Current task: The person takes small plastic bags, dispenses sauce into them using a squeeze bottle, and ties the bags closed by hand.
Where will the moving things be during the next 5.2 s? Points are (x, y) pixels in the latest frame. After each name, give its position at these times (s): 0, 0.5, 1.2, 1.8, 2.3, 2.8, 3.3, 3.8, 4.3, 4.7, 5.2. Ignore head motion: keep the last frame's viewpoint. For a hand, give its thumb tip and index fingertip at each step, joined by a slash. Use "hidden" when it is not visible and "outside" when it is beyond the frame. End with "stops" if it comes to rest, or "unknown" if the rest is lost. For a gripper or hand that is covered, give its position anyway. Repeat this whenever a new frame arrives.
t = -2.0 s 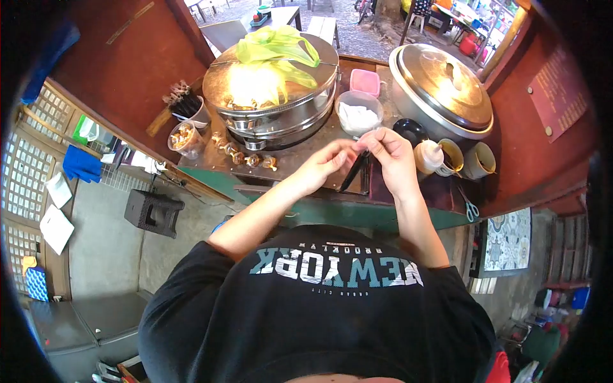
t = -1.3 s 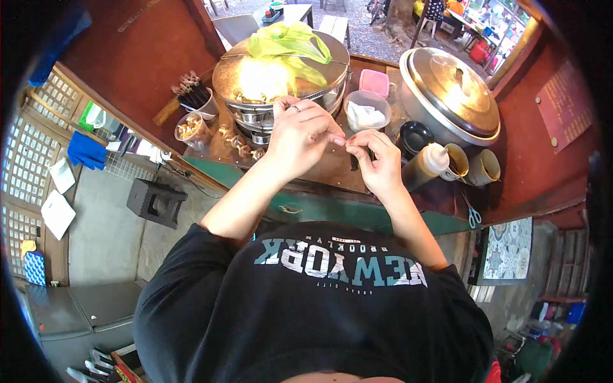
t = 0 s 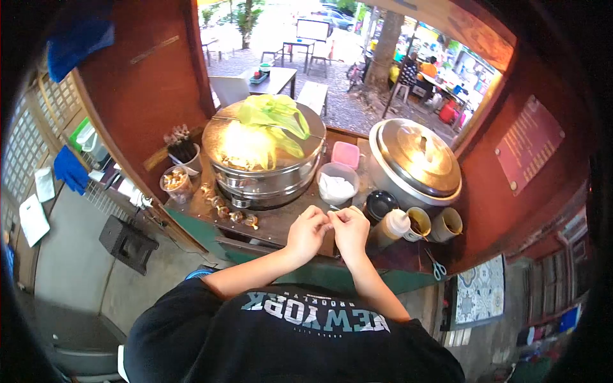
left hand: (330, 224)/(325, 225) (320, 223)/(318, 219) (323, 218)/(325, 219) (325, 216)/(326, 211) (323, 217)/(323, 212) (328, 215)/(325, 209) stops

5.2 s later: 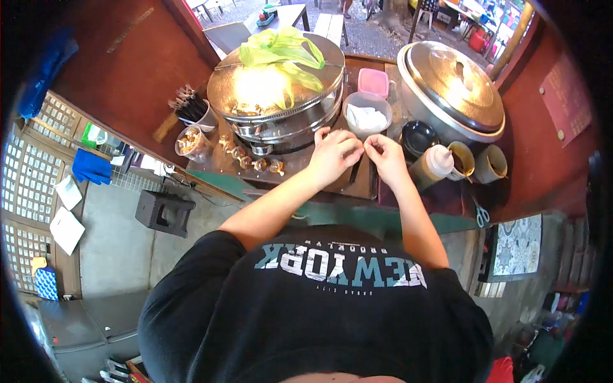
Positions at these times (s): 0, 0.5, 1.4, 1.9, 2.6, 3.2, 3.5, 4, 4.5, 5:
narrow plastic bag of dark sauce: (355, 169) (353, 172) (356, 178) (351, 181) hidden hidden (377, 185) (375, 194) (372, 203) (359, 208)
left hand: (359, 154)/(358, 148) (359, 155)/(356, 151) (363, 152)/(356, 148) (367, 153)/(364, 148) (379, 164)/(381, 164) (390, 167)/(386, 170) (390, 161)/(393, 163) (386, 167)/(385, 168) (387, 169)/(389, 171) (393, 180)/(393, 180)
right hand: (365, 146)/(365, 146) (365, 148)/(363, 148) (363, 145)/(367, 144) (367, 136)/(372, 133) (375, 152)/(380, 157) (391, 152)/(392, 158) (389, 154)/(385, 148) (381, 156)/(384, 153) (390, 161)/(394, 163) (387, 170)/(392, 174)

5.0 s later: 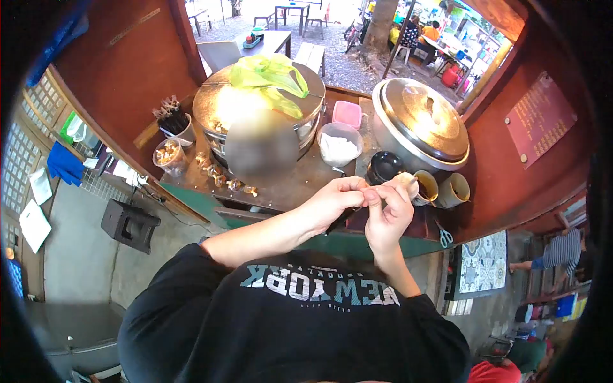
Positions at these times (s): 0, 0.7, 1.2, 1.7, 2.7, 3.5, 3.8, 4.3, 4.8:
narrow plastic bag of dark sauce: (338, 221) (358, 184) (334, 196) (338, 192) stops
narrow clear plastic bag: hidden hidden hidden hidden (339, 137) (331, 185) (325, 184) (326, 201) (324, 204)
left hand: (367, 199)/(366, 199) (353, 201)/(359, 193) (336, 198)/(327, 191) (350, 140)/(347, 139) (335, 136)/(339, 134) (316, 163)/(322, 163) (311, 154)/(316, 154) (324, 153)/(329, 155) (335, 157)/(337, 157)
right hand: (363, 190)/(367, 193) (370, 154)/(365, 158) (370, 206)/(373, 195) (393, 227)/(393, 222) (355, 213)/(352, 210) (333, 206)/(328, 208) (333, 221)/(329, 223) (334, 233)/(331, 233) (374, 215)/(402, 213)

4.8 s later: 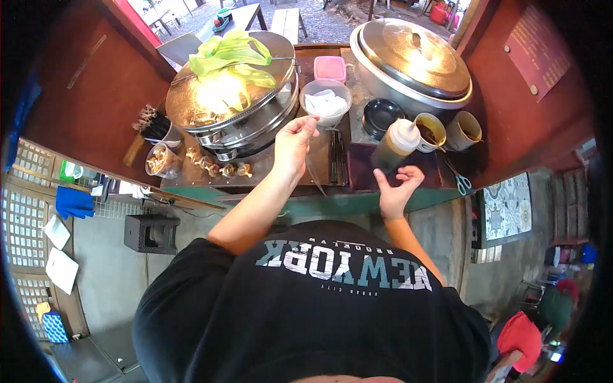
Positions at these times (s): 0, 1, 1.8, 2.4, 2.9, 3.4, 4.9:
narrow clear plastic bag: (313, 172) hidden (231, 151) (233, 151) (232, 141) (241, 152) hidden
sauce squeeze bottle with white cap: (396, 146) (347, 158) (346, 157) (344, 155) (345, 154) (346, 152) (380, 71)
left hand: (313, 119)/(316, 118) (312, 149)/(313, 139) (311, 158)/(327, 145) (315, 156)/(317, 148) (312, 151)/(315, 139) (314, 157)/(318, 145) (329, 120)/(317, 110)
right hand: (375, 172)/(406, 165) (346, 180)/(358, 136) (354, 178)/(355, 136) (355, 176)/(353, 133) unknown

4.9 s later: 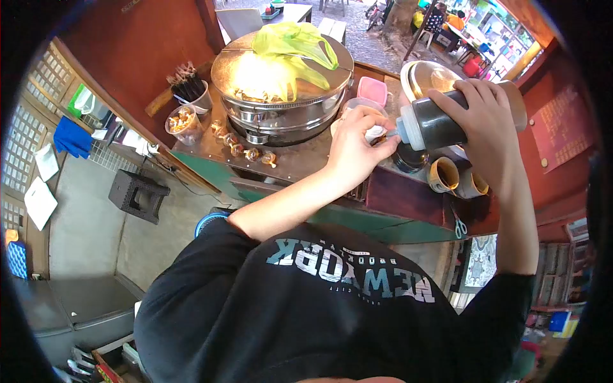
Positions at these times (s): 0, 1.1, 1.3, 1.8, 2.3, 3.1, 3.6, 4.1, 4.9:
narrow clear plastic bag: hidden (380, 157) (380, 156) (384, 160) (387, 161) (386, 161) (381, 164) (373, 170) (357, 158)
sauce squeeze bottle with white cap: (452, 118) (466, 109) (467, 109) (471, 113) (475, 116) (475, 125) (468, 142) (436, 157) (422, 172)
left hand: (392, 140)/(387, 128) (405, 135)/(406, 129) (406, 137)/(405, 133) (410, 140)/(408, 135) (411, 144)/(409, 138) (409, 146)/(406, 142) (405, 149)/(402, 145) (401, 146)/(396, 141) (361, 142)/(362, 140)
right hand: (470, 119)/(440, 91) (477, 109)/(450, 85) (478, 111)/(452, 87) (480, 114)/(455, 89) (481, 116)/(460, 94) (483, 129)/(461, 101) (474, 147)/(460, 117) (436, 170)/(448, 141) (396, 178)/(431, 169)

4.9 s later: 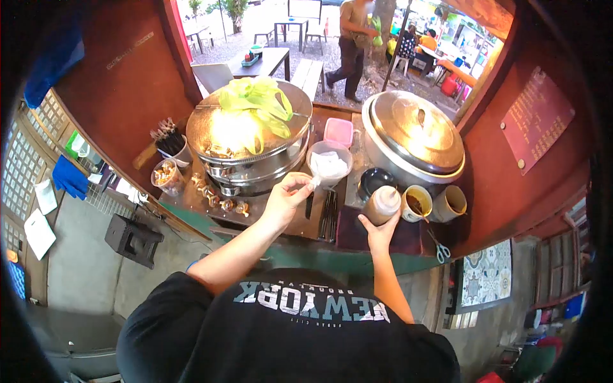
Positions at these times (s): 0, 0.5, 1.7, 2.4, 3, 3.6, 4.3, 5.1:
narrow clear plastic bag: (309, 203) (307, 209) (311, 210) (308, 207) (305, 208) (303, 215) (296, 221) (290, 223)
left hand: (312, 187)/(313, 185) (312, 195)/(312, 189) (314, 189)/(316, 186) (317, 191)/(317, 184) (312, 182)/(316, 177) (312, 185)/(312, 181) (308, 189)/(308, 185) (303, 202)/(300, 167)
right hand: (360, 216)/(397, 200) (325, 203)/(326, 193) (314, 194)/(316, 190) (316, 192)/(311, 184) (310, 187)/(305, 187) (310, 196)/(306, 192) (303, 190)/(299, 190) (302, 195)/(303, 193)

